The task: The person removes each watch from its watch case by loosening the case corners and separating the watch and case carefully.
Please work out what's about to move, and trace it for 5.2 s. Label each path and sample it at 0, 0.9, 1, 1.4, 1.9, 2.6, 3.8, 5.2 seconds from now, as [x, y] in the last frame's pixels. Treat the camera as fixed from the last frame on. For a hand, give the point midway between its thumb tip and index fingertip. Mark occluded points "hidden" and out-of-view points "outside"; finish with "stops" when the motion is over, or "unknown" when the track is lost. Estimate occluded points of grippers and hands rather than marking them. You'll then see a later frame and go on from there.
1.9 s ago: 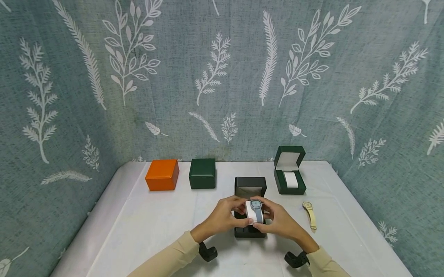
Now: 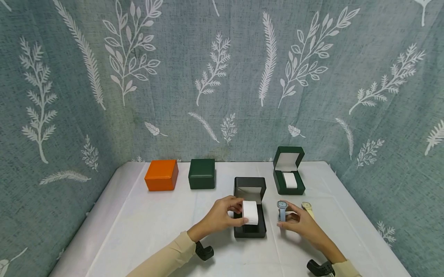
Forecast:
right hand: [274, 210] [278, 212] [278, 211] [278, 209] [280, 210] [281, 204] [262, 207] [253, 212]

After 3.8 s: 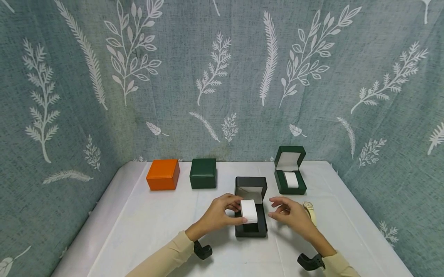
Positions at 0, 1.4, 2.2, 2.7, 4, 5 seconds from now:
left hand: [239, 209] [239, 208] [242, 209] [242, 212] [230, 210] [232, 211]
right hand: [263, 206] [254, 212] [254, 211] [254, 212] [256, 217] [255, 217]

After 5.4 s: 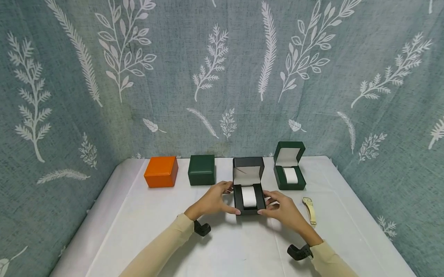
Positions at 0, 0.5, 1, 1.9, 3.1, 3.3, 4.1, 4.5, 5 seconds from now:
white watch cushion: [248, 196] [253, 186] [255, 181] [254, 177] stops
black watch box: [248, 187] [253, 177] [254, 172] [254, 169] stops
left hand: [231, 195] [236, 184] [239, 179] [239, 175] [236, 184] [233, 189] [227, 215] [225, 212] [208, 194]
right hand: [254, 200] [258, 189] [259, 183] [257, 180] [259, 182] [260, 187] [252, 216] [249, 216] [244, 209]

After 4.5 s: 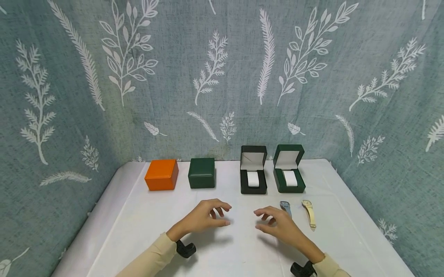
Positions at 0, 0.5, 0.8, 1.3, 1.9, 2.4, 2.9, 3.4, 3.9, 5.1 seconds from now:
green watch box: [202, 172] [202, 172] [202, 172] [202, 172] [202, 172] [202, 172] [202, 173] [202, 173] [203, 174] [209, 188]
left hand: [225, 214] [208, 196] [194, 181] [184, 168] [183, 166] [184, 167] [186, 166] [187, 168] [187, 169] [191, 182]
right hand: [249, 218] [243, 211] [234, 204] [218, 194] [211, 186] [208, 180] [207, 178] [207, 178] [207, 177] [212, 193]

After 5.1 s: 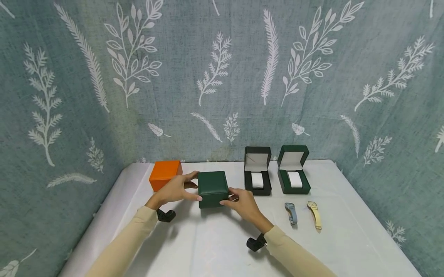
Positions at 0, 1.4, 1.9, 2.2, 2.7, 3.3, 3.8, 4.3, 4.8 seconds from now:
green watch box: [213, 189] [224, 216] [226, 222] stops
left hand: [195, 183] [204, 209] [207, 215] [207, 216] [207, 216] [207, 221] stops
right hand: [216, 194] [231, 224] [234, 230] [235, 231] [236, 231] [230, 220] [230, 222] [229, 220] [230, 213]

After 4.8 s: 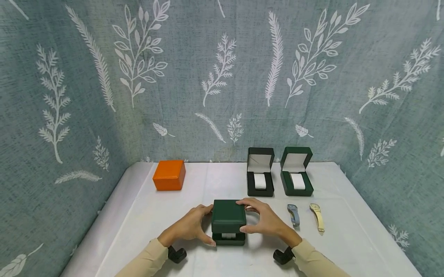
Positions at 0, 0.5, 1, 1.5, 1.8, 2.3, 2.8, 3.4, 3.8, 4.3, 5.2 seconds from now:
white wristwatch on cushion: [229, 235] [229, 235] [229, 235] [229, 235] [229, 235] [229, 235] [229, 235] [229, 235] [229, 235] [229, 235] [230, 225]
right hand: [232, 213] [234, 204] [237, 189] [238, 189] [240, 190] [239, 205] [235, 214] [234, 219] stops

